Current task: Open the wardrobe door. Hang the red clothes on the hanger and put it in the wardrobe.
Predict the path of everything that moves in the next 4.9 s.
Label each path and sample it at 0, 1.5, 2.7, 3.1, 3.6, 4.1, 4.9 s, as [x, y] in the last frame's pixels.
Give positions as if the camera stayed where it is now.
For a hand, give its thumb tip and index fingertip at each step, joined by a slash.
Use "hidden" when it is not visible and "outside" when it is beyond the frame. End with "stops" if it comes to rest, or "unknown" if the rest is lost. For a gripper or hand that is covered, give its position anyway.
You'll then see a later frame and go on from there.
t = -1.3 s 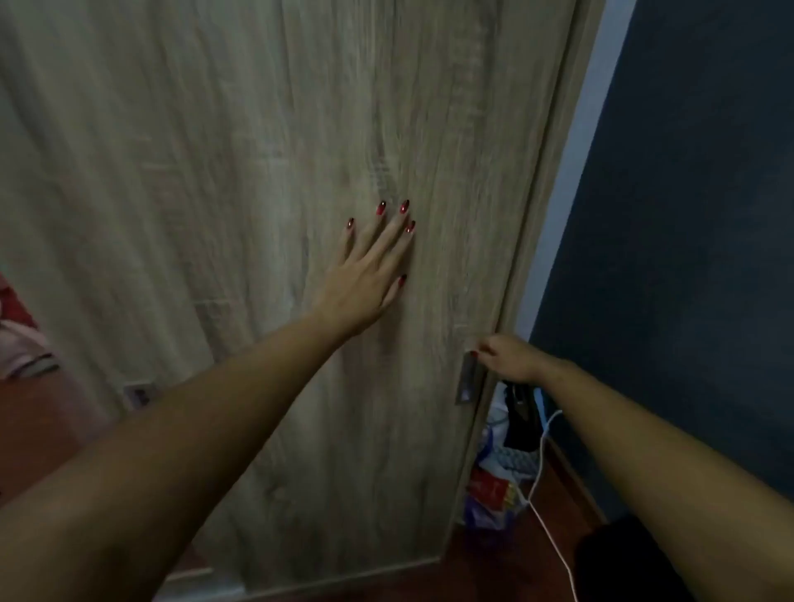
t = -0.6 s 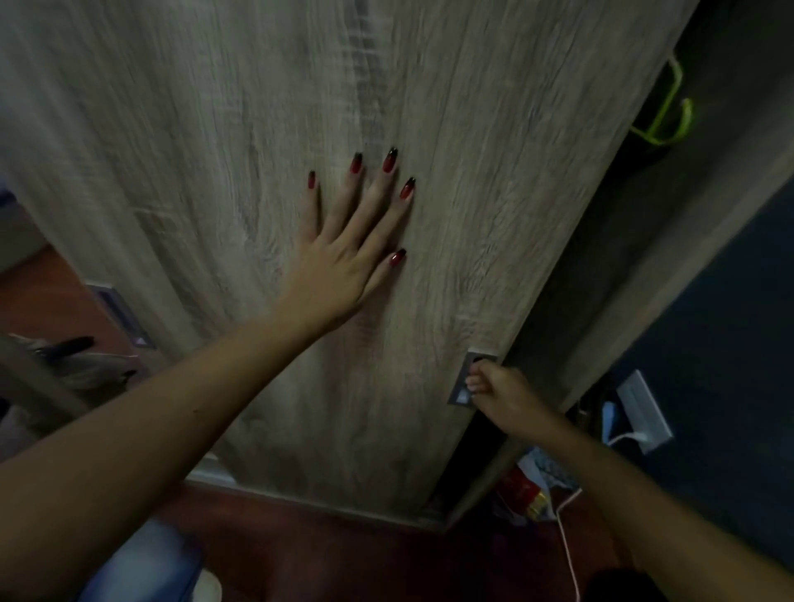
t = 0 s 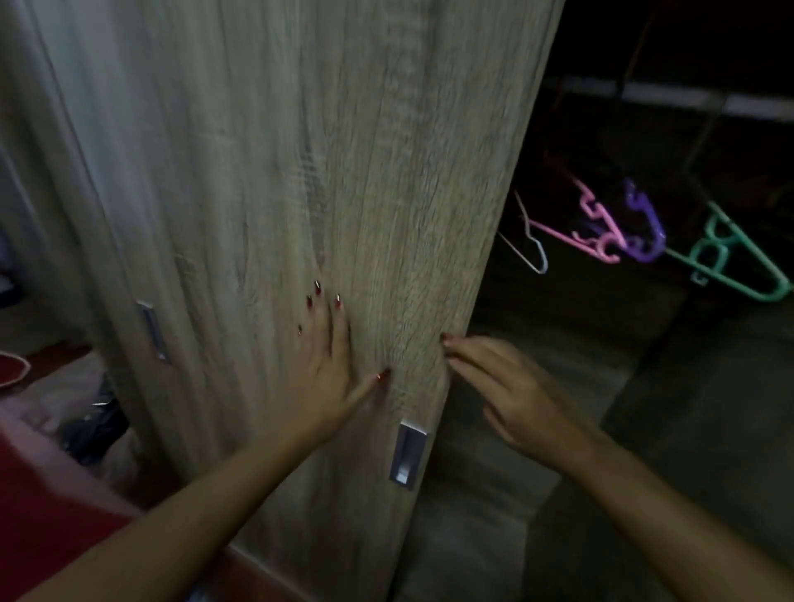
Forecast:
wooden sliding wardrobe door: [304, 273] [165, 237] [169, 78] stops
red polo shirt with white trim: [43, 509] [43, 509] outside outside outside outside [485, 340]
left hand: [392, 375]/[336, 300] [241, 386]/[173, 332] outside outside outside outside [326, 157]/[380, 120]
right hand: [484, 383]/[450, 346] [268, 324]/[251, 287] outside outside outside [35, 351]/[18, 346] [532, 200]/[543, 162]

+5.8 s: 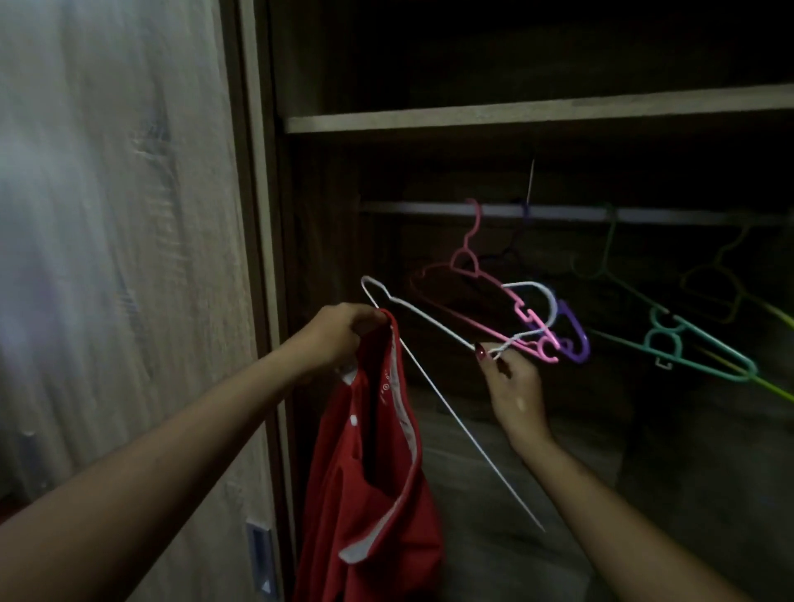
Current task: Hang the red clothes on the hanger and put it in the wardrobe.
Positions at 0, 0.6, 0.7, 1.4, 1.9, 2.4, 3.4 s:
red polo shirt with white trim: [370, 484] [421, 500] [445, 513] [473, 519] [426, 415] [399, 433] hidden
white wire hanger: [459, 366] [450, 383] [460, 408] [455, 364] [431, 231] [425, 263] hidden
left hand: [351, 338]/[385, 315] [346, 334]/[377, 325] [338, 346]/[369, 343] [360, 388]/[380, 368] [315, 371]/[332, 350] [311, 373]/[327, 355] outside
right hand: [483, 351]/[475, 345] [483, 402]/[475, 409] [498, 421]/[493, 437] [456, 361]/[448, 363] [425, 240]/[419, 231] [421, 281]/[421, 276] outside

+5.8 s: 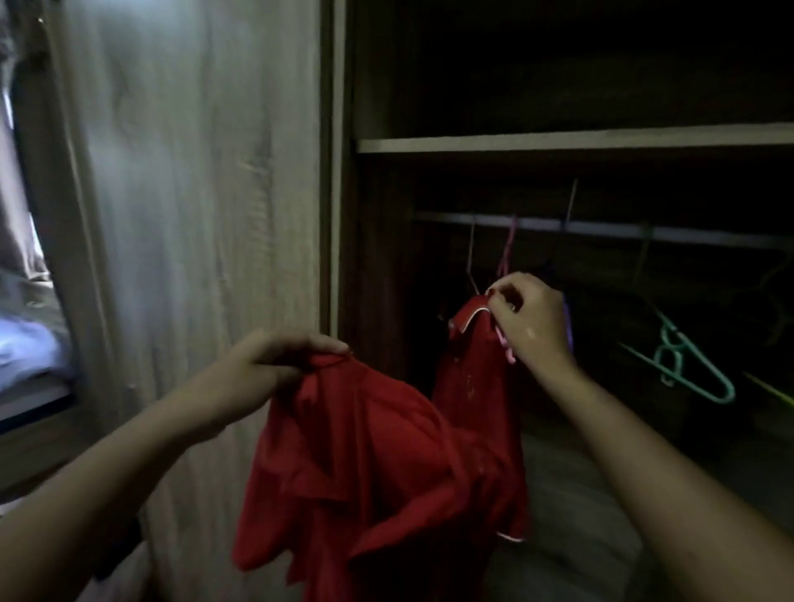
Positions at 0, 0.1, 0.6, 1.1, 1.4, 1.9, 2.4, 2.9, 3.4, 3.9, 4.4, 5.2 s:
red polo shirt with white trim: [484, 397] [484, 397] [484, 397] [484, 397] [484, 397] [484, 397] [484, 397] [484, 397] [484, 397] [458, 325] [410, 369] [397, 394]
red polo shirt with yellow trim: [366, 484] [392, 481] [372, 448] [399, 486] [429, 520] [426, 546] [457, 572] [478, 558] [569, 566] [559, 515] [551, 473] [487, 422]
pink plastic hanger: [505, 273] [516, 290] [522, 290] [569, 362] [629, 295] [477, 413] [450, 457] [475, 407] [566, 379] [544, 339] [527, 307] [488, 265]
left hand: [315, 376]/[350, 351] [336, 376]/[382, 353] [372, 360]/[415, 340] [417, 368]/[450, 367] [444, 366]/[472, 373] [345, 360]/[369, 368] [396, 399]/[416, 391] [402, 384]/[397, 384] [466, 340]/[483, 346] [463, 345]/[473, 332] [409, 341]/[423, 331] [393, 376]/[417, 341]
right hand: [498, 296]/[492, 294] [521, 298]/[519, 286] [540, 311]/[534, 293] [600, 395]/[592, 397] [621, 347]/[611, 353] [554, 429]/[537, 435] [493, 433]/[499, 449] [554, 421]/[542, 400] [725, 430]/[726, 467] unknown

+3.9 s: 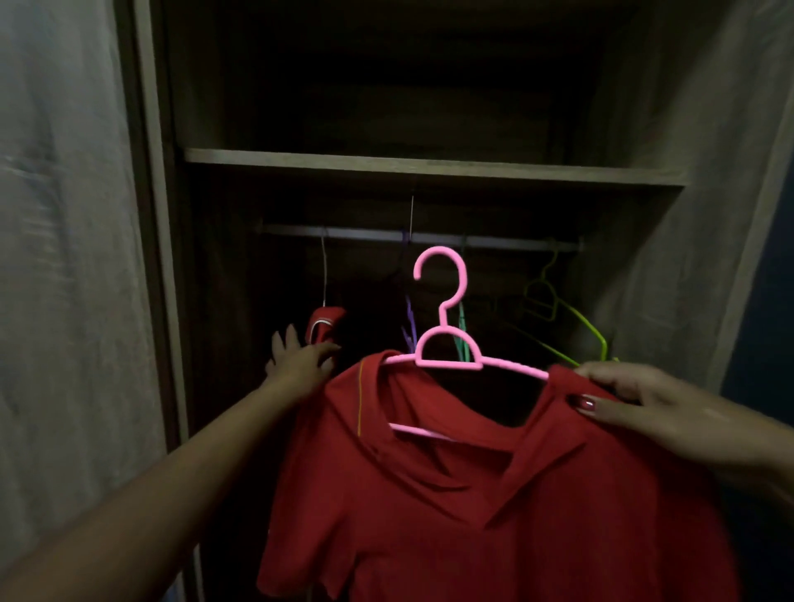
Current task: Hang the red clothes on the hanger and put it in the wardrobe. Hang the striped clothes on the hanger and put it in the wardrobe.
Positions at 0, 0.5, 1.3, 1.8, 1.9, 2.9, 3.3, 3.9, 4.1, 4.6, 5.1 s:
red polo shirt with white trim: [323, 341] [276, 394] [259, 423] [293, 466] [300, 471] hidden hidden hidden hidden hidden hidden
red polo shirt with yellow trim: [395, 500] [369, 443] [324, 409] [343, 447] [341, 462] hidden hidden hidden hidden hidden hidden
pink plastic hanger: [408, 350] [397, 327] [353, 282] stops
left hand: [330, 359]/[339, 345] [272, 365]/[287, 351] [258, 406]/[281, 364] [267, 474]/[301, 431] [256, 506]/[291, 460] unknown

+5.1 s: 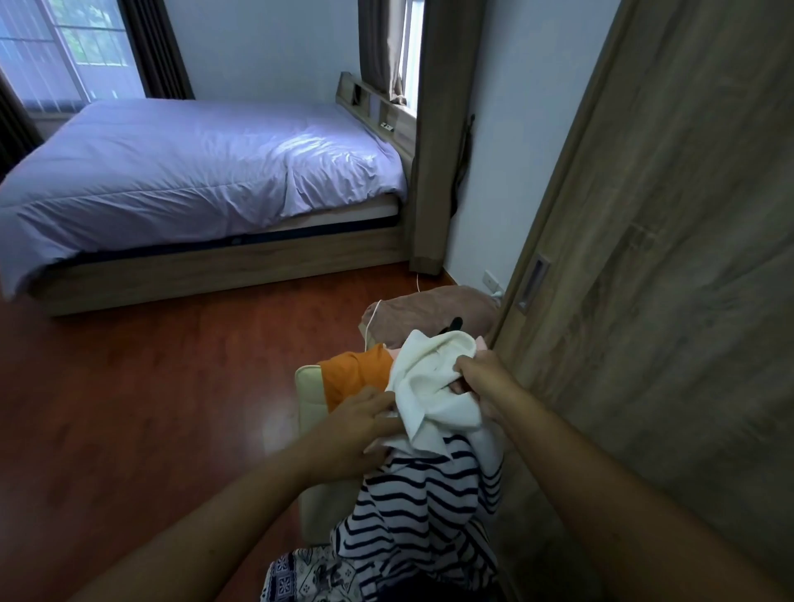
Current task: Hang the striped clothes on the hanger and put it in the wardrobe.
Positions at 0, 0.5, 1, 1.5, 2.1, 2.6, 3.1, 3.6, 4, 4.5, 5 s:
navy and white striped polo shirt: [422, 478] [504, 480] outside hidden hidden hidden hidden hidden hidden hidden hidden
left hand: [383, 438]/[413, 426] [504, 386]/[521, 378] outside unknown
right hand: [456, 362]/[454, 350] [614, 332]/[588, 342] outside unknown

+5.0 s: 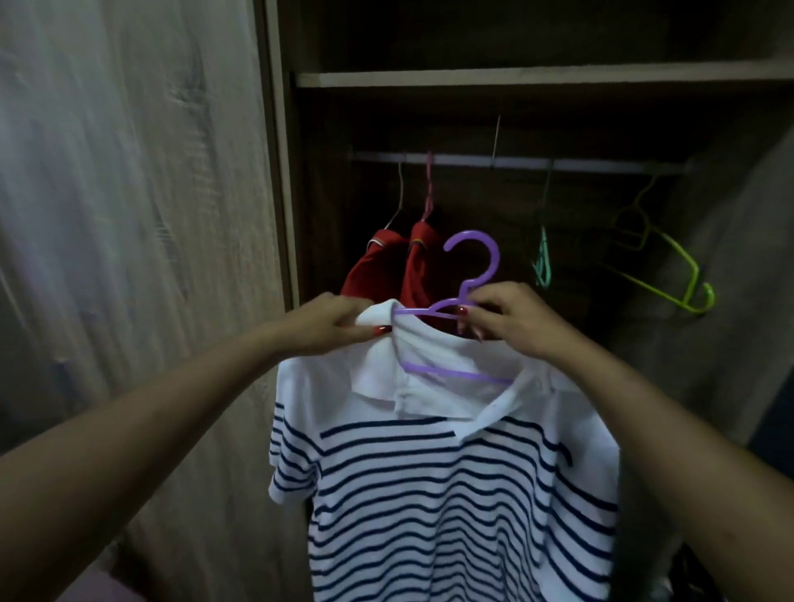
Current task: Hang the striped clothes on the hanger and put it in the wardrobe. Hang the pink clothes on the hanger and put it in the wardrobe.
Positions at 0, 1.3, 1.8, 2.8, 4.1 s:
red polo shirt with white trim: [375, 267] [375, 267] [347, 329] [390, 315] hidden
red polo shirt with yellow trim: [422, 267] [422, 267] [404, 322] [426, 335] hidden
navy and white striped polo shirt: [447, 465] [557, 438] [580, 386] [480, 349] hidden
purple plastic hanger: [453, 323] [536, 293] [520, 245] [470, 208] hidden
left hand: [388, 328]/[384, 326] [445, 301]/[448, 290] [386, 308]/[387, 309] [365, 324]/[374, 311] outside
right hand: [459, 309]/[461, 328] [658, 312]/[634, 317] [585, 235]/[579, 247] [466, 247]/[474, 236] outside

